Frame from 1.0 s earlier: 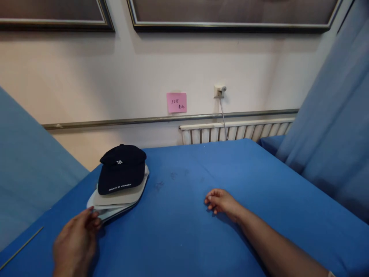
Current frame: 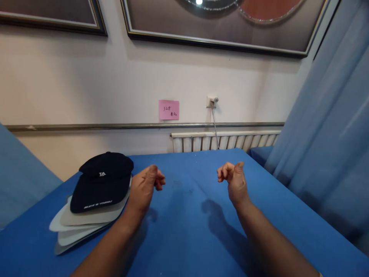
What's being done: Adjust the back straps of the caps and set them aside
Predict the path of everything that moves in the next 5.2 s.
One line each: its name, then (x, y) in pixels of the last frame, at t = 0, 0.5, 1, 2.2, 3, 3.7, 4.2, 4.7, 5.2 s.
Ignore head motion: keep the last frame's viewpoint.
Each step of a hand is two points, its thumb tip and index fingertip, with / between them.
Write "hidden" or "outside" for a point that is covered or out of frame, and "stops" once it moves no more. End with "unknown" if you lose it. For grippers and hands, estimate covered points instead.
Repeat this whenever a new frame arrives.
navy baseball cap: (104, 178) (104, 178) (104, 178) (105, 179) (150, 157) (195, 193) (185, 160) (187, 188) (187, 188)
left hand: (156, 164)/(163, 178) (143, 151)/(151, 170) (148, 157)/(154, 176) (103, 178)/(84, 183) (152, 177)/(153, 171) (185, 194)/(183, 179) (174, 161)/(174, 158) (163, 195)/(172, 183) (194, 233)/(196, 228)
right hand: (241, 163)/(224, 178) (227, 145)/(219, 160) (224, 150)/(218, 165) (201, 207)/(199, 210) (200, 204)/(199, 206) (208, 192)/(209, 180) (203, 173)/(192, 162) (213, 194)/(201, 187) (207, 219)/(207, 214)

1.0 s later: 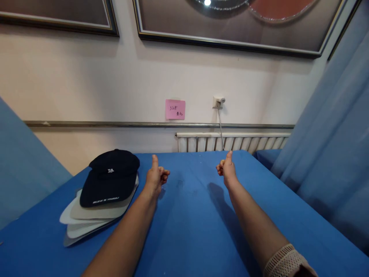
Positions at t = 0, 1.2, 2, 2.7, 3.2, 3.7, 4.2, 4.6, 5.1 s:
navy baseball cap: (112, 175) (113, 176) (156, 155) (200, 194) (190, 160) (191, 188) (192, 188) (193, 186) (187, 185)
left hand: (154, 155)/(160, 174) (111, 174)/(92, 178) (158, 176)/(159, 169) (190, 194)/(188, 178) (180, 160)/(179, 157) (168, 193)/(176, 182) (198, 234)/(201, 229) (193, 209)/(193, 211) (188, 203)/(188, 199)
right hand: (230, 152)/(223, 167) (205, 208)/(203, 211) (205, 205)/(203, 206) (213, 194)/(214, 181) (208, 174)/(198, 162) (217, 195)/(206, 187) (211, 220)/(211, 216) (208, 216)/(211, 209) (202, 199)/(203, 203)

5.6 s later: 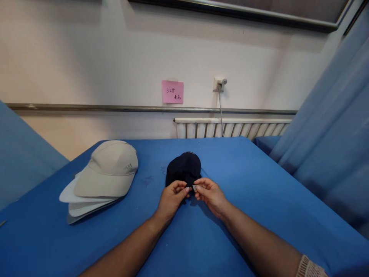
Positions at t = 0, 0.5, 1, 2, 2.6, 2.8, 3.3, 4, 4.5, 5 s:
left hand: (191, 188)/(188, 187) (190, 187)/(187, 186) (188, 187)/(187, 189) (191, 192)/(190, 190) (192, 194)/(192, 192) (192, 194)/(194, 193) (191, 196)/(193, 192) (190, 194)/(191, 189) (190, 194)/(191, 194) (188, 196)/(191, 189)
right hand: (196, 187)/(196, 183) (197, 193)/(193, 187) (200, 189)/(199, 184) (197, 194)/(196, 190) (197, 195)/(195, 191) (197, 196)/(194, 191) (197, 195)/(194, 190) (197, 195)/(195, 190) (196, 196)/(194, 191) (198, 193)/(196, 189)

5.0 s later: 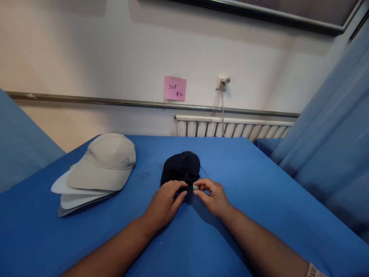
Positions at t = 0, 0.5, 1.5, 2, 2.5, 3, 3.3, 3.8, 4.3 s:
left hand: (185, 193)/(188, 186) (186, 193)/(190, 190) (187, 190)/(186, 193) (188, 191)/(188, 194) (188, 193)/(189, 195) (188, 192)/(188, 196) (187, 192)/(188, 192) (187, 193)/(189, 190) (189, 192)/(190, 194)

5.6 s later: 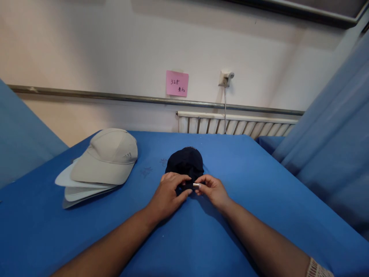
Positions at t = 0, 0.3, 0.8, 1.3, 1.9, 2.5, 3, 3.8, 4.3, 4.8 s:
left hand: (191, 191)/(192, 181) (196, 194)/(195, 189) (193, 192)/(193, 188) (189, 189)/(191, 185) (181, 187)/(185, 176) (187, 190)/(192, 179) (194, 190)/(195, 186) (187, 185)/(189, 182) (190, 188)/(193, 185) (177, 175)/(175, 177)
right hand: (196, 185)/(196, 184) (195, 186)/(196, 184) (197, 184)/(197, 183) (198, 188)/(193, 182) (199, 182)/(200, 178) (195, 186)/(198, 181) (197, 183)/(196, 182) (204, 176)/(205, 178) (192, 189)/(189, 182) (202, 177)/(203, 178)

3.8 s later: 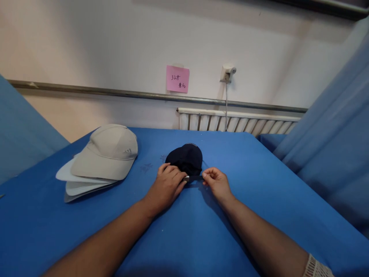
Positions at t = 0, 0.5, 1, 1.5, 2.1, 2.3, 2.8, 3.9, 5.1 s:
left hand: (186, 181)/(188, 178) (189, 184)/(192, 181) (176, 171)/(174, 173) (180, 177)/(182, 173) (186, 182)/(189, 175) (191, 189)/(193, 184) (184, 189)/(182, 185) (189, 181)/(183, 177) (190, 178)/(184, 188)
right hand: (203, 173)/(204, 175) (191, 185)/(188, 179) (201, 174)/(202, 174) (198, 177)/(199, 179) (191, 186)/(193, 185) (193, 185)/(196, 183) (199, 180)/(200, 179) (192, 182)/(194, 184) (192, 182)/(193, 184)

